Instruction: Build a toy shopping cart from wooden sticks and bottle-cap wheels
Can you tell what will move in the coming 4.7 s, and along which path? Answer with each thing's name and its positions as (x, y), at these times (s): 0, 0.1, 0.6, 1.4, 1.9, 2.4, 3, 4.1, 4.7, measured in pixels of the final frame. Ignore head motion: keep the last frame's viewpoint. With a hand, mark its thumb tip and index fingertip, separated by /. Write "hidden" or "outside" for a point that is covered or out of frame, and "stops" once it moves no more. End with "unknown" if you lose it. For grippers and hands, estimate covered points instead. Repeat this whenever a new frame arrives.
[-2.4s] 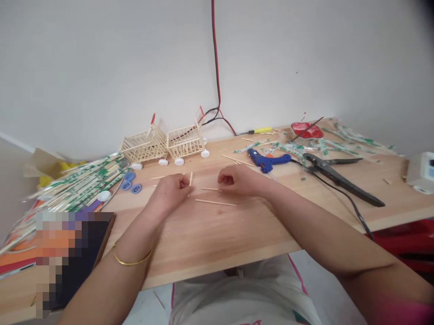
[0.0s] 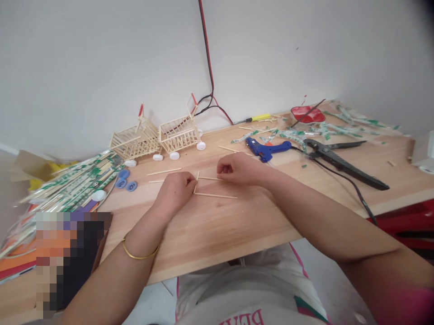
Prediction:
left hand: (195, 182)/(197, 187) (195, 182)/(196, 187) (192, 184)/(193, 191) (190, 190)/(189, 198) (189, 197)/(190, 199) (189, 195)/(190, 198) (188, 196)/(190, 198) stops
right hand: (223, 175)/(221, 176) (228, 171)/(225, 172) (235, 194)/(236, 196) (229, 196)/(234, 197) (228, 195)/(232, 196) stops

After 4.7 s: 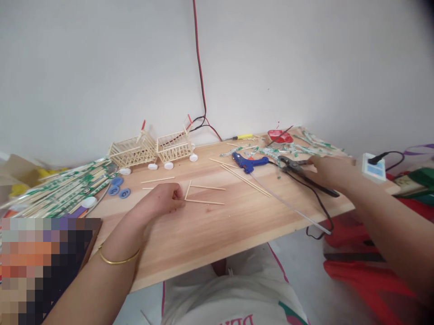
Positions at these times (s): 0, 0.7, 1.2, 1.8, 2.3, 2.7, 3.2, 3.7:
blue hot glue gun: (246, 162) (245, 162) (244, 158) (274, 128) (267, 134) (280, 115) (298, 91) hidden
green and clear plastic wrapper: (229, 153) (229, 153) (228, 149) (239, 116) (230, 137) (227, 138) (269, 148) hidden
left hand: (182, 204)/(179, 202) (181, 198)/(177, 200) (178, 196)/(176, 199) (180, 193)/(175, 198) (208, 153)/(206, 130) (224, 147)/(225, 152) (262, 159)/(260, 163) (239, 144)/(250, 132)

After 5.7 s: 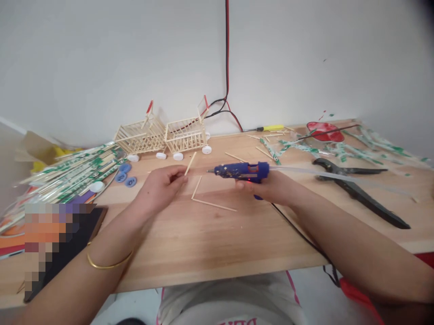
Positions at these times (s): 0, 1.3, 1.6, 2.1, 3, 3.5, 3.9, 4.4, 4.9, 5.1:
blue hot glue gun: (244, 172) (234, 178) (226, 188) (219, 194) (219, 194) stops
long wooden stick: (190, 165) (195, 193) (215, 221) (218, 230) (177, 185) stops
long wooden stick: (214, 205) (214, 205) (214, 205) (217, 217) stops
left hand: (188, 176)/(190, 174) (193, 199)/(198, 200) (203, 221)/(213, 214) (200, 231)/(207, 229) (185, 191)/(187, 197) (188, 192)/(188, 199) (190, 192)/(188, 201) (190, 193)/(182, 201) stops
right hand: (232, 188)/(225, 177) (226, 189)/(220, 181) (221, 202)/(210, 191) (213, 208)/(207, 198) (212, 207)/(217, 203) (212, 206)/(218, 202) (212, 206)/(215, 201) stops

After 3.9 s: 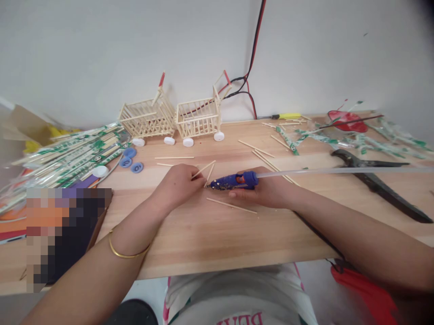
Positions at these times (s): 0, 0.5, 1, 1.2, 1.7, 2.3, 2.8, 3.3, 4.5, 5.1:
blue hot glue gun: (236, 181) (236, 181) (238, 180) (239, 180) (236, 181) (253, 165) (261, 166) stops
long wooden stick: (232, 205) (232, 205) (232, 205) (232, 205) (232, 205) (232, 205) (232, 205) (229, 204) (222, 191) (222, 191)
right hand: (230, 194)/(230, 189) (229, 194)/(227, 187) (231, 193)/(230, 186) (232, 194)/(230, 187) (230, 194)/(229, 189) (245, 183)/(252, 171) (265, 181)/(263, 167) (242, 201)/(241, 198) (229, 192)/(230, 194) (227, 192)/(230, 194)

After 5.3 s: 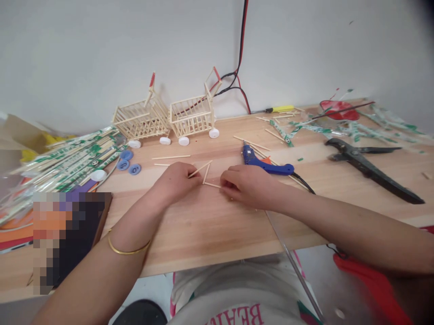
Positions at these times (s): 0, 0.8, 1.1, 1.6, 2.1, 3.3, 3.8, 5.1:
long wooden stick: (219, 187) (214, 185) (214, 185) (213, 185) (226, 186) stops
right hand: (223, 189)/(226, 188) (219, 185)/(220, 188) (219, 185)/(220, 188) (217, 184)/(219, 188) (223, 173)/(226, 178) (236, 185)/(241, 189) (236, 185)/(240, 189) (247, 183)/(252, 188)

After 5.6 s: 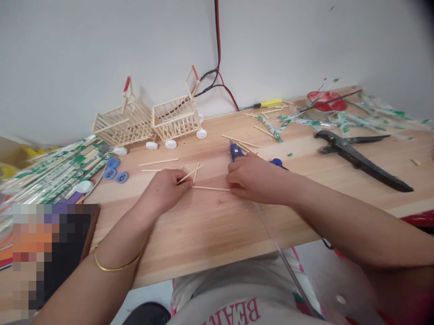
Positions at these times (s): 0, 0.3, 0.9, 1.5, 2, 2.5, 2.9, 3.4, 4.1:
blue hot glue gun: (243, 154) (243, 154) (243, 154) (244, 161) (270, 116) (256, 147) (254, 157) (253, 157) (250, 156)
long wooden stick: (189, 174) (190, 174) (187, 161) (186, 152) (172, 154) (181, 145) stops
left hand: (192, 182)/(188, 192) (192, 182)/(188, 192) (188, 169)/(189, 178) (186, 164)/(190, 159) (179, 157)/(183, 155) (193, 149)/(188, 154) (195, 150)/(192, 154) stops
right hand: (233, 186)/(239, 190) (231, 187)/(237, 191) (248, 152)/(250, 156) (253, 170)/(248, 157) (267, 131)/(255, 127) (245, 159)/(241, 169) (243, 175)/(230, 167) (239, 175)/(223, 165) (236, 174)/(220, 162)

